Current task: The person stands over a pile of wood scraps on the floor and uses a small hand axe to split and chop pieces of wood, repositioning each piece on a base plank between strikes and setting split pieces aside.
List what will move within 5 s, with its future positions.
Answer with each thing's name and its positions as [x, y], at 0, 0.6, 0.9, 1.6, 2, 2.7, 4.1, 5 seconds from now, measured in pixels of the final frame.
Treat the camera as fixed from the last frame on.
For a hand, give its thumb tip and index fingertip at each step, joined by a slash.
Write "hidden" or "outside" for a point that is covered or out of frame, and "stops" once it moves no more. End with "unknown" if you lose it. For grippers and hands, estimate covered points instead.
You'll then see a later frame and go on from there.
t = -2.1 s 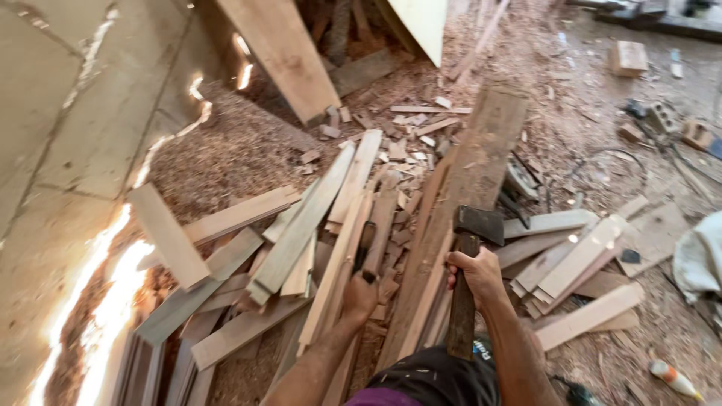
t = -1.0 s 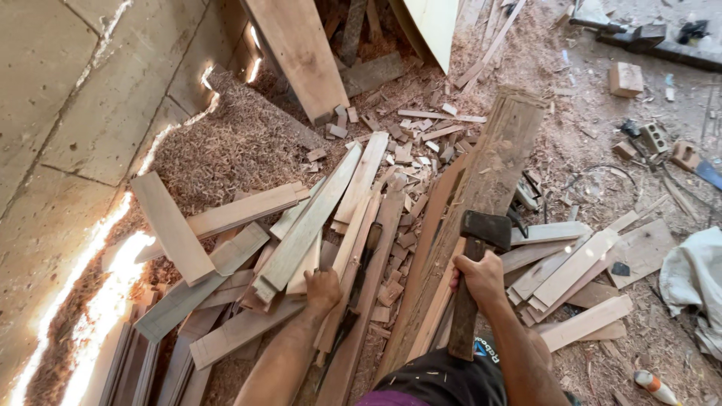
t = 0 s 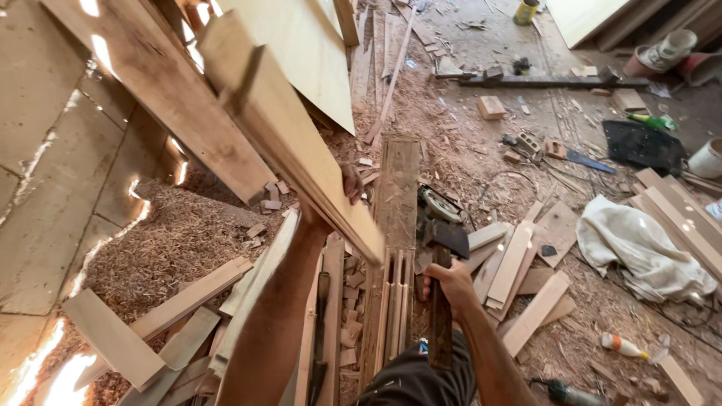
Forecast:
small hand axe with wooden handle: [443, 280] [528, 243] [667, 155] [670, 88] [559, 125] [596, 145] [493, 201] outside
short grooved board with tenon ends: [299, 152] [387, 194] [434, 174] [426, 166] [424, 186] [442, 176] [451, 167] [445, 171]
left hand: [334, 162]/[343, 162] [396, 190]/[413, 196] [412, 170]/[440, 175] [411, 164]/[438, 172] [407, 170]/[419, 148] [463, 203]/[436, 136] [461, 194]/[437, 133] [463, 184]/[440, 131]
right hand: [424, 267]/[429, 269] [496, 239]/[510, 235] [600, 171]/[632, 150] [550, 120]/[586, 85] [531, 153]/[555, 107] [538, 157]/[558, 168] [461, 204]/[469, 196] [613, 88]/outside

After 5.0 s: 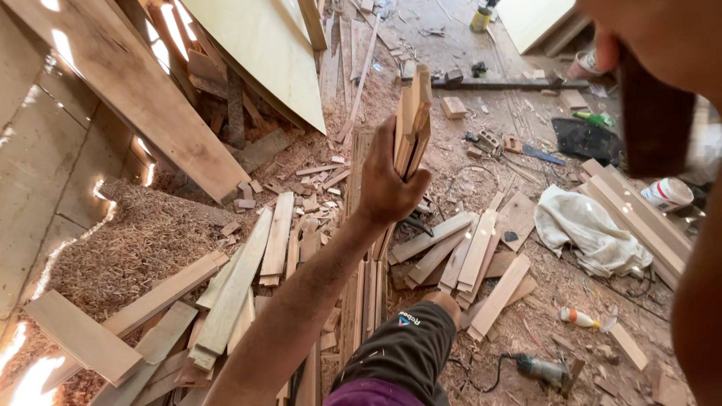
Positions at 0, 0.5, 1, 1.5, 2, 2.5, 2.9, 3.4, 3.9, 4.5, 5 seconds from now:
small hand axe with wooden handle: [654, 101] [636, 88] [626, 84] [459, 71] [422, 179] [389, 216] [443, 229] [431, 263] [419, 297] [406, 294] [401, 288]
short grooved board with tenon ends: [406, 152] [413, 152] [410, 154] [396, 161] [379, 174] [378, 175] [404, 167] [422, 170] [420, 175] [404, 131] [379, 164]
left hand: [422, 164]/[400, 116] [425, 166]/[401, 124] [418, 170]/[401, 131] [404, 176]/[396, 145] [389, 195]/[379, 187] [391, 205]/[385, 196] [412, 188]/[393, 147] [434, 194]/[399, 148] [434, 198]/[399, 151] [416, 133]/[398, 107] [383, 159]/[365, 138]
right hand: [528, 64]/outside [519, 73]/outside [525, 72]/outside [482, 141]/[473, 100] [416, 198]/[414, 186] [402, 236]/[400, 229] [401, 237]/[399, 233] [406, 174]/[409, 173] [395, 236]/[398, 238] [390, 275]/[394, 277] [388, 278]/[391, 280]

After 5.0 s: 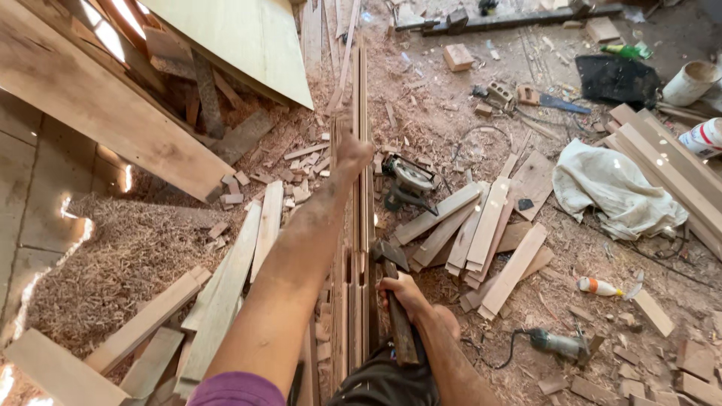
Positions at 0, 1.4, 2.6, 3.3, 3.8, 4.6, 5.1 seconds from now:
small hand axe with wooden handle: [394, 293] [556, 307] outside [507, 93] [479, 190] [463, 249] [385, 216]
short grooved board with tenon ends: [361, 152] [465, 229] [355, 166] [369, 191] [369, 201] [371, 206] [328, 210]
left hand: [365, 147]/[342, 121] [408, 243]/[453, 267] [374, 215]/[339, 164] [387, 233]/[346, 182] [402, 225]/[326, 154] [401, 234]/[329, 159] [356, 270]/[350, 274]
right hand: [379, 284]/[382, 285] [602, 249]/[582, 260] [513, 49]/outside [497, 156]/[521, 97] [383, 202]/[384, 189] [380, 213]/[378, 205] [384, 241]/[385, 234]

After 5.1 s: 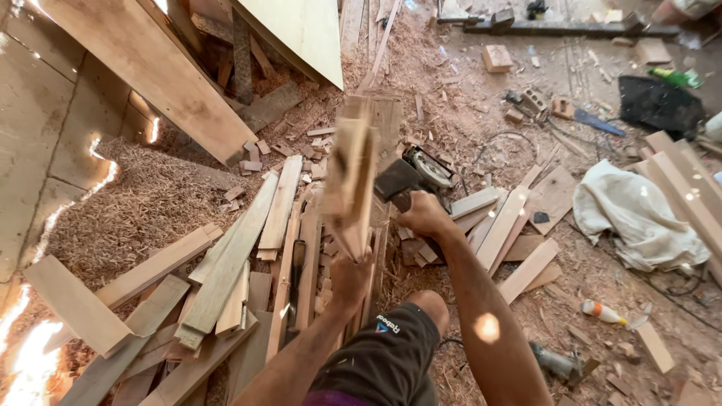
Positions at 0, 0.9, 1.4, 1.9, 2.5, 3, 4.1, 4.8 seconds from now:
small hand axe with wooden handle: [406, 201] [408, 274] [367, 283] [383, 377] [387, 278] [390, 204] [408, 196] [442, 217]
short grooved board with tenon ends: [351, 186] [334, 198] [309, 59] outside hidden hidden hidden hidden
pair of long grooved wooden rails with mortises: [359, 299] [341, 352] outside outside outside outside [346, 315] [342, 273]
left hand: [369, 250]/[363, 253] [360, 350]/[321, 332] [324, 380]/[288, 370] outside outside outside [371, 280]/[347, 269] [361, 277]/[329, 267]
right hand: [402, 226]/[404, 218] [386, 268]/[394, 266] [348, 282]/[351, 274] [370, 390]/[363, 385] [408, 263]/[396, 258] [372, 207]/[373, 203] [398, 198]/[396, 191] [434, 212]/[431, 205]

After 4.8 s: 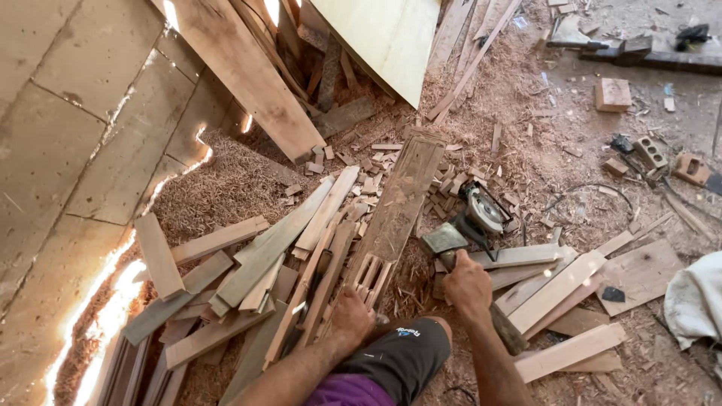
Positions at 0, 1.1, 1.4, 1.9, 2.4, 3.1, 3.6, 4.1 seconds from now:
small hand axe with wooden handle: [465, 276] [445, 286] [436, 298] [438, 311] [439, 324] [439, 353] [398, 328] [424, 343]
pair of long grooved wooden rails with mortises: [355, 299] [360, 319] stops
dark-handled chisel: hidden hidden hidden [305, 346] [324, 286] [331, 246] [323, 319] hidden
left hand: [374, 307]/[347, 288] [341, 303]/[330, 313] [306, 331]/[302, 327] [312, 336]/[307, 337] [327, 291]/[330, 284] [347, 242]/[335, 261] [325, 326]/[311, 312] [296, 303]/[298, 306]
right hand: [456, 270]/[457, 260] [439, 268]/[437, 263] [427, 278]/[430, 271] [427, 292]/[434, 290] [429, 304]/[434, 299] [421, 343]/[433, 337] [384, 314]/[393, 311] [411, 333]/[418, 331]

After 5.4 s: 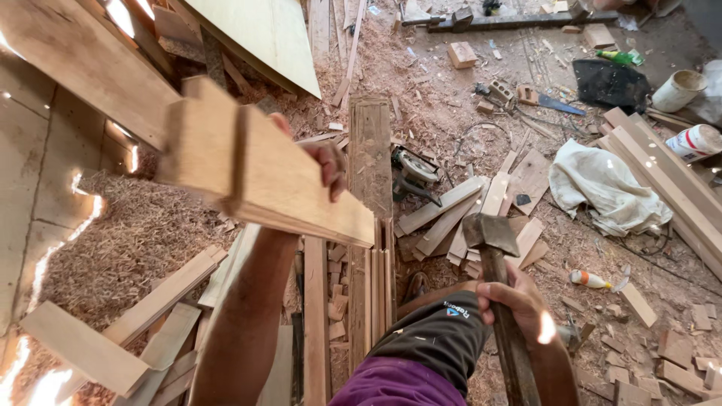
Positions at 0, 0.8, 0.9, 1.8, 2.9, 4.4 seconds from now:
small hand axe with wooden handle: [500, 293] outside outside [577, 85] [694, 10] outside
short grooved board with tenon ends: [288, 180] [417, 143] [427, 141] [399, 139] [404, 138] [401, 130]
left hand: [263, 131]/[327, 172] [403, 100]/[435, 104] [413, 99]/[442, 132] [387, 109]/[407, 127] [388, 103]/[415, 125] [421, 173]/[374, 116]
right hand: [483, 285]/[484, 273] [621, 143]/[654, 105] [585, 159]/[609, 122] [542, 152]/[566, 102] [573, 89]/[615, 9] [599, 70]/outside

